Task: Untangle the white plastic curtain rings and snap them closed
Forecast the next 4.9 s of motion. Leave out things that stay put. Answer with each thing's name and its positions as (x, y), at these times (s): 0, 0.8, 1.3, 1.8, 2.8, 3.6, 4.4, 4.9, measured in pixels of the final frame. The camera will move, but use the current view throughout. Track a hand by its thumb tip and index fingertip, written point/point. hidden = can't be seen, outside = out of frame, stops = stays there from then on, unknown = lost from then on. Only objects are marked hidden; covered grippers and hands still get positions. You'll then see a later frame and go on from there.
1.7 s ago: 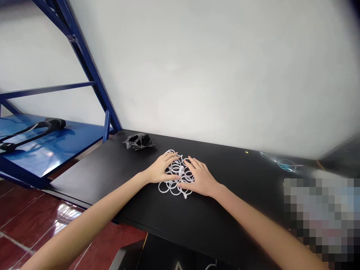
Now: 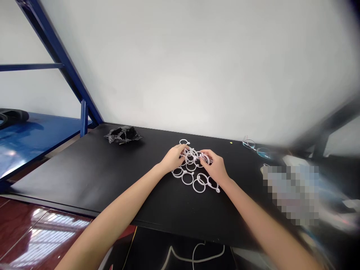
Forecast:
pile of white curtain rings: (192, 165) (193, 173) stops
bunch of white curtain rings: hidden (181, 158) (190, 163) (188, 160) (187, 159) (188, 164) (193, 166) (197, 171)
left hand: (183, 156)/(190, 151) (193, 149)/(187, 151) (197, 160)/(201, 152) (193, 153)/(194, 152) (194, 149)/(197, 147) (197, 154)/(204, 150) (206, 162)/(216, 161) (195, 172)/(204, 169)
right hand: (201, 157)/(199, 153) (204, 152)/(206, 146) (195, 158)/(198, 148) (205, 153)/(205, 150) (199, 163)/(200, 165) (205, 153)/(202, 153) (189, 179)/(196, 168) (190, 172)/(191, 181)

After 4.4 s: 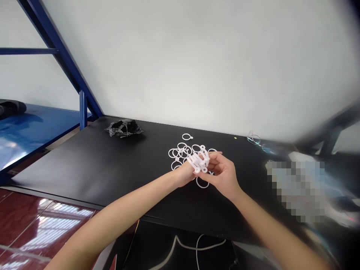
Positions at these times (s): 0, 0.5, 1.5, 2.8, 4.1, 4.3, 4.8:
pile of white curtain rings: (184, 154) (184, 154) (184, 154) (184, 154) (194, 158) (207, 175) (207, 175)
bunch of white curtain rings: (199, 161) (203, 167) (203, 165) (146, 143) (143, 144) stops
bunch of white curtain rings: hidden hidden hidden hidden hidden (179, 154) (185, 162)
left hand: (211, 158)/(223, 157) (200, 167)/(208, 164) (211, 164)/(205, 172) (140, 142)/(144, 131) (180, 159)/(184, 151) (179, 154)/(185, 151) (194, 155)/(194, 152)
right hand: (195, 175)/(201, 164) (195, 168)/(196, 176) (202, 166)/(197, 190) (210, 149)/(207, 150) (202, 164)/(197, 162) (205, 159)/(202, 159) (207, 156)/(208, 154)

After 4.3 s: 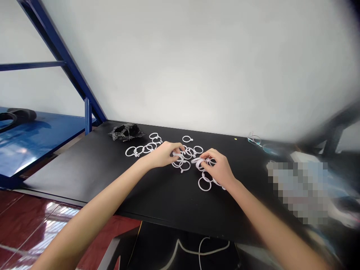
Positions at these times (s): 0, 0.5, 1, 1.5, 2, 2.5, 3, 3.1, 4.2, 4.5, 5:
bunch of white curtain rings: (179, 156) (185, 163) (185, 175) (185, 166) (180, 162) (184, 165) (184, 166) (184, 165) (183, 164) (186, 164) (192, 167)
left hand: (179, 156)/(185, 153) (193, 157)/(193, 153) (199, 169)/(201, 157) (192, 161)/(194, 159) (187, 157)/(188, 152) (191, 164)/(195, 153) (193, 166)/(198, 154) (194, 166)/(199, 151) (197, 156)/(207, 167) (199, 158)/(211, 161) (194, 168)/(201, 163)
right hand: (204, 161)/(201, 160) (206, 158)/(207, 155) (199, 161)/(206, 161) (194, 167)/(194, 162) (185, 169)/(183, 172) (194, 161)/(191, 162) (191, 169)/(194, 164) (191, 169)/(193, 163) (185, 185)/(186, 173) (180, 178)/(185, 167) (187, 172)/(190, 179)

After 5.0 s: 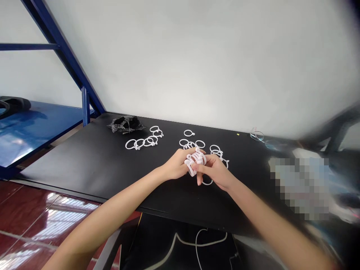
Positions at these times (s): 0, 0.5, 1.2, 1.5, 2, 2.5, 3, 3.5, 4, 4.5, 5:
bunch of white curtain rings: (195, 162) (194, 165) (192, 164) (193, 163) (191, 162) (190, 166) (191, 169) (191, 163) (191, 162) (194, 161) (193, 157)
left hand: (197, 163)/(205, 158) (193, 168)/(195, 163) (191, 163)/(193, 163) (190, 163)/(191, 164) (198, 165)/(198, 166) (199, 168)/(201, 168) (197, 168)/(196, 169) (194, 164)/(200, 160) (189, 165)/(186, 169) (197, 166)/(192, 170) (189, 159)/(189, 164)
right hand: (190, 167)/(193, 173) (187, 167)/(188, 176) (194, 160)/(194, 171) (192, 165)/(194, 168) (197, 162)/(200, 178) (198, 162)/(202, 182) (200, 164)/(202, 184) (188, 174)/(192, 175) (189, 168)/(188, 171) (191, 168)/(191, 178) (185, 167)/(188, 170)

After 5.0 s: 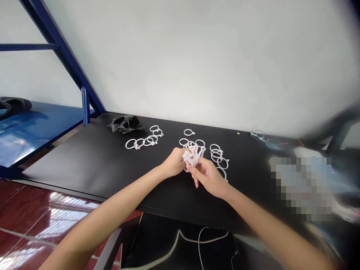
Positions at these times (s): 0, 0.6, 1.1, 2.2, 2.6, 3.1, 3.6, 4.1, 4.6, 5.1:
bunch of white curtain rings: (193, 156) (194, 156) (153, 138) (129, 146) stops
bunch of white curtain rings: hidden hidden hidden (190, 146) (191, 146) (191, 148) (184, 156) (186, 155) (187, 156) (187, 158)
left hand: (189, 159)/(189, 163) (191, 163)/(197, 159) (156, 141)/(160, 142) (173, 141)/(174, 136) (188, 143)/(186, 140) (191, 148)/(190, 152) (182, 152)/(188, 149) (191, 143)/(194, 146) (195, 144)/(195, 146) (195, 145)/(196, 147)
right hand: (185, 167)/(187, 169) (190, 165)/(186, 166) (194, 157)/(188, 154) (205, 141)/(205, 138) (190, 132)/(190, 133) (205, 144)/(203, 140) (208, 141)/(206, 140) (219, 148)/(219, 147) (221, 152)/(219, 151) (218, 150)/(216, 149)

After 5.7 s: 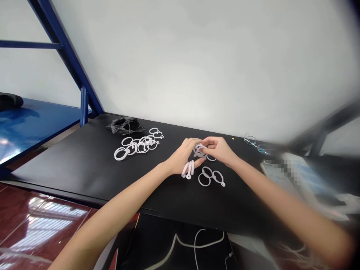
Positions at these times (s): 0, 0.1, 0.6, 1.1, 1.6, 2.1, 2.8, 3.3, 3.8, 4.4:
bunch of white curtain rings: (190, 167) (191, 161) (191, 157) (193, 164) (194, 162) (200, 164) (198, 163) (199, 167) (196, 164) (194, 161)
left hand: (202, 159)/(205, 144) (198, 157)/(203, 145) (196, 155)/(198, 149) (199, 164)/(210, 148) (210, 158)/(219, 156) (205, 173)/(211, 161) (200, 168)/(207, 158) (200, 172)/(207, 164) (195, 164)/(199, 162) (196, 163)/(199, 162)
right hand: (199, 150)/(200, 146) (197, 152)/(198, 149) (197, 157)/(196, 151) (201, 157)/(201, 163) (190, 175)/(194, 164) (195, 177)/(193, 173) (190, 179)/(191, 170) (196, 162)/(191, 173) (201, 157)/(198, 167) (200, 158)/(202, 170)

